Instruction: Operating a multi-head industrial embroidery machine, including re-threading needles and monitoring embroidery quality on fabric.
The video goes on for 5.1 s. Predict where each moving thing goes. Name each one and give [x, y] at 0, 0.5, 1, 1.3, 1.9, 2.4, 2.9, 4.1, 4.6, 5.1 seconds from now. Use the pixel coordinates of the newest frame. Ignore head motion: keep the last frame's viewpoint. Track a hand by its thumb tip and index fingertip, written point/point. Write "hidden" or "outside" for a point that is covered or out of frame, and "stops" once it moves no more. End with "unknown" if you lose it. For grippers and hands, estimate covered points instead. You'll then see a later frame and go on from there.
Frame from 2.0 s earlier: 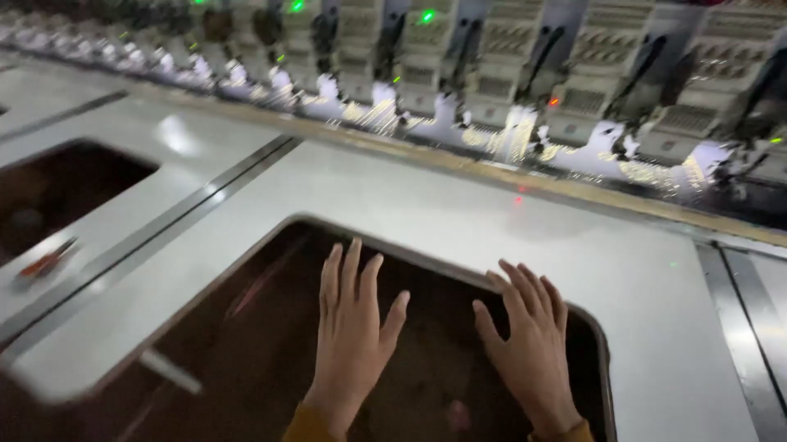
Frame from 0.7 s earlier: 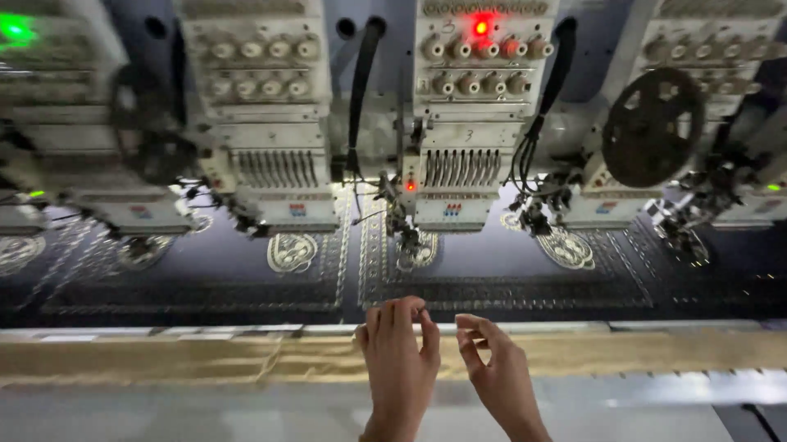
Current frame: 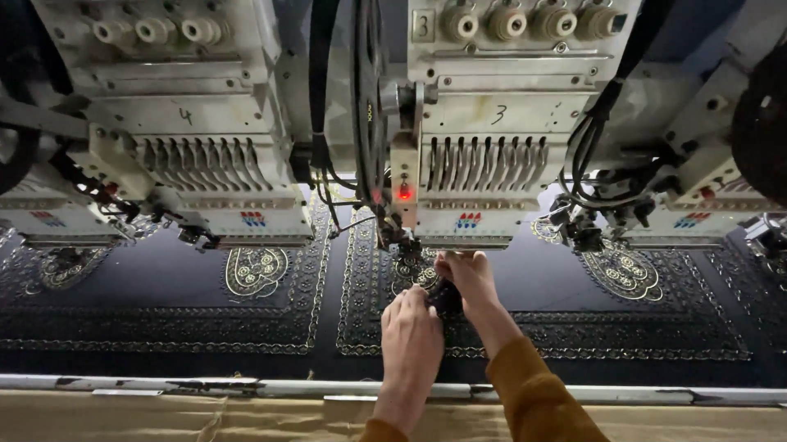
thin dark embroidery thread: [440, 263] [463, 256] [455, 263] [467, 270] [475, 289] [454, 267] [453, 282] [460, 252] stops
left hand: [431, 313]/[427, 299] [459, 240]/[459, 232] [471, 289]/[462, 287] [456, 267]/[464, 262] [458, 271]/[457, 265] [446, 265]/[447, 264] [456, 279]/[461, 276] [448, 264]/[455, 266] [455, 257]/[455, 262] [456, 256]/[456, 263]
right hand: [441, 256]/[436, 261] [454, 291]/[454, 282] [454, 258]/[450, 242] [478, 296]/[462, 298] [479, 340]/[488, 325] [465, 270]/[459, 267] [447, 324]/[441, 257] [471, 241]/[472, 237] stops

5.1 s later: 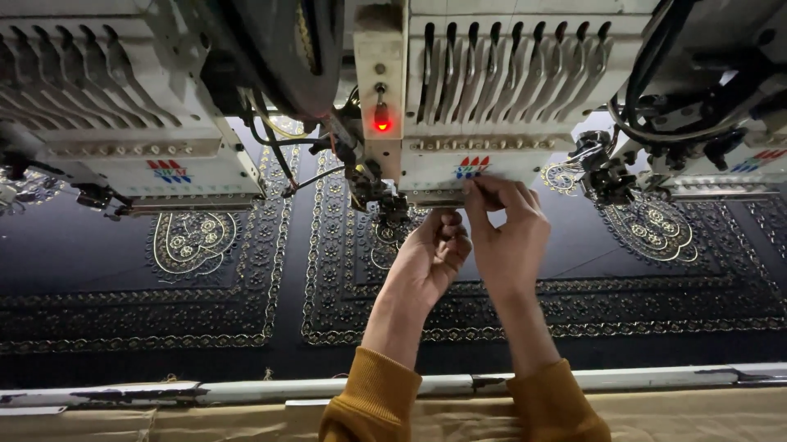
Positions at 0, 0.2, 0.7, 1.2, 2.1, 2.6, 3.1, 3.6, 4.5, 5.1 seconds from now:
thin dark embroidery thread: [456, 200] [456, 201] [457, 200] [456, 200] [454, 202] [454, 201] [455, 202] [452, 203] [447, 206] [451, 250]
left hand: [449, 206]/[449, 216] [448, 204]/[446, 214] [450, 206]/[446, 216] [448, 204]/[444, 214] [446, 208]/[444, 212] [446, 207]/[446, 215] [448, 209]/[448, 213] [445, 212]/[444, 216] [444, 207]/[439, 215] [452, 279]/[460, 287]
right hand: [475, 183]/[476, 181] [474, 183]/[476, 183] [472, 182]/[474, 183] [475, 184]/[475, 181] [472, 185]/[473, 183] [472, 185]/[472, 181] [473, 187]/[472, 186] [466, 186]/[466, 185] [457, 190]/[461, 191] [453, 245]/[462, 238]

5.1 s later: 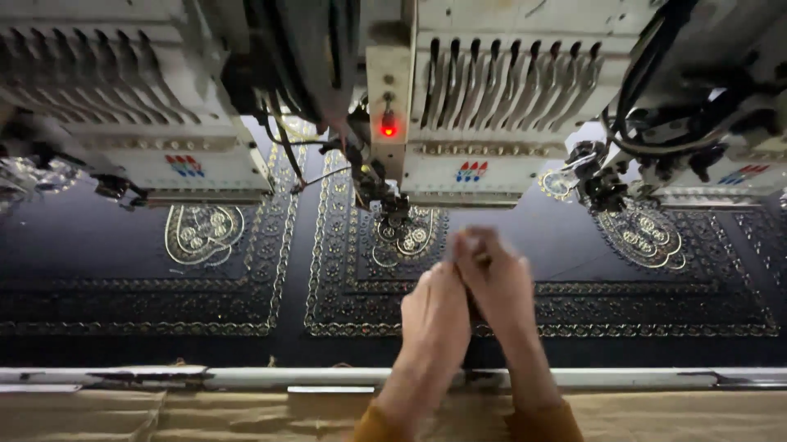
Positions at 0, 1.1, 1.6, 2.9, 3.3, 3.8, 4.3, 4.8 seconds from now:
thin dark embroidery thread: [453, 249] [448, 272] [433, 272] [440, 259] [457, 272] [447, 288] [443, 273] [444, 276]
left hand: [453, 277]/[460, 285] [424, 297]/[430, 299] [407, 254]/[413, 251] [427, 279]/[438, 286] [452, 251]/[451, 247] [449, 290]/[448, 281] [435, 278]/[436, 264] [440, 250]/[452, 306]
right hand: [454, 244]/[463, 238] [464, 271]/[459, 272] [447, 288]/[441, 298] [456, 253]/[448, 257] [467, 313]/[472, 318] [441, 307]/[434, 308] [457, 274]/[448, 273] [456, 276]/[447, 274]

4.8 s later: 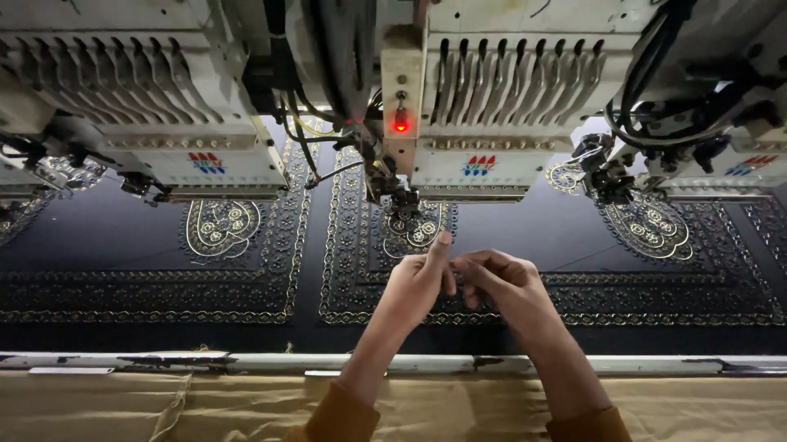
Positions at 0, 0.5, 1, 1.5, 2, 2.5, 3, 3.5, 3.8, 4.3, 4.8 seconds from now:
thin dark embroidery thread: [450, 264] [446, 259] [445, 255] [431, 220] [451, 214] [447, 216] [446, 215] [444, 222] [449, 264] [448, 228] [449, 248]
left hand: [447, 239]/[458, 293] [439, 253]/[440, 257] [436, 251]/[438, 261] [409, 229]/[417, 223] [438, 245]/[443, 206] [442, 239]/[433, 213] [441, 243]/[431, 213] [439, 235]/[432, 217] [455, 227]/[469, 228] [418, 264]/[439, 257] [442, 280]/[451, 280]
right hand: [462, 264]/[453, 263] [463, 263]/[452, 263] [454, 263]/[449, 259] [436, 221]/[440, 220] [457, 215]/[465, 209] [453, 219]/[461, 212] [451, 216]/[460, 213] [450, 226]/[460, 221] [435, 331]/[443, 339] [454, 211]/[460, 211] [451, 235]/[456, 237]

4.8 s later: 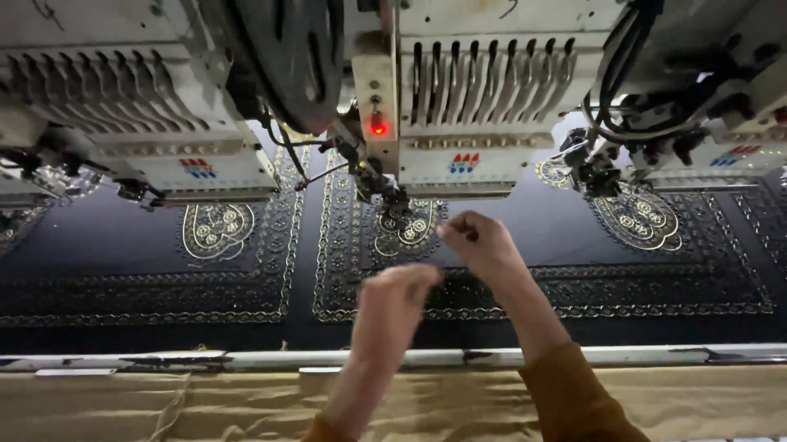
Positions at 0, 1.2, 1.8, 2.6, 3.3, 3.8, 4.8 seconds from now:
thin dark embroidery thread: [439, 246] [446, 254] [436, 280] [434, 248] [432, 247] [436, 245] [437, 212]
left hand: [432, 277]/[441, 276] [443, 230]/[449, 230] [439, 283]/[439, 277] [418, 230]/[439, 282] [426, 240]/[425, 247] [429, 229]/[434, 263] [402, 223]/[398, 246]
right hand: [442, 232]/[448, 235] [451, 293]/[445, 291] [435, 300]/[422, 303] [450, 246]/[439, 247] [452, 248]/[437, 246] [452, 248]/[440, 251] [440, 217]/[446, 213]

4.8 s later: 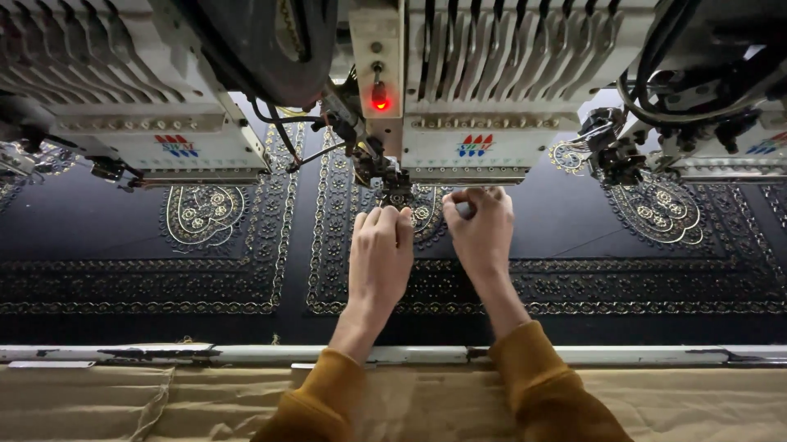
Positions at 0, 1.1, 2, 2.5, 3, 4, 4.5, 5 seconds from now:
thin dark embroidery thread: [444, 199] [447, 199] [447, 196] [447, 197] [443, 194] [444, 201] [439, 207] [435, 233]
left hand: [406, 212]/[401, 237] [408, 216]/[403, 242] [408, 220]/[409, 216] [433, 219]/[433, 212] [435, 214]/[429, 208] [434, 195]/[431, 191] [400, 208]/[418, 221] [435, 298]/[443, 305]
right hand: [446, 205]/[453, 200] [451, 204]/[457, 202] [453, 200]/[456, 196] [452, 200]/[458, 196] [446, 198]/[457, 197] [445, 209]/[454, 195] [476, 203]/[459, 203] [453, 179]/[437, 187]

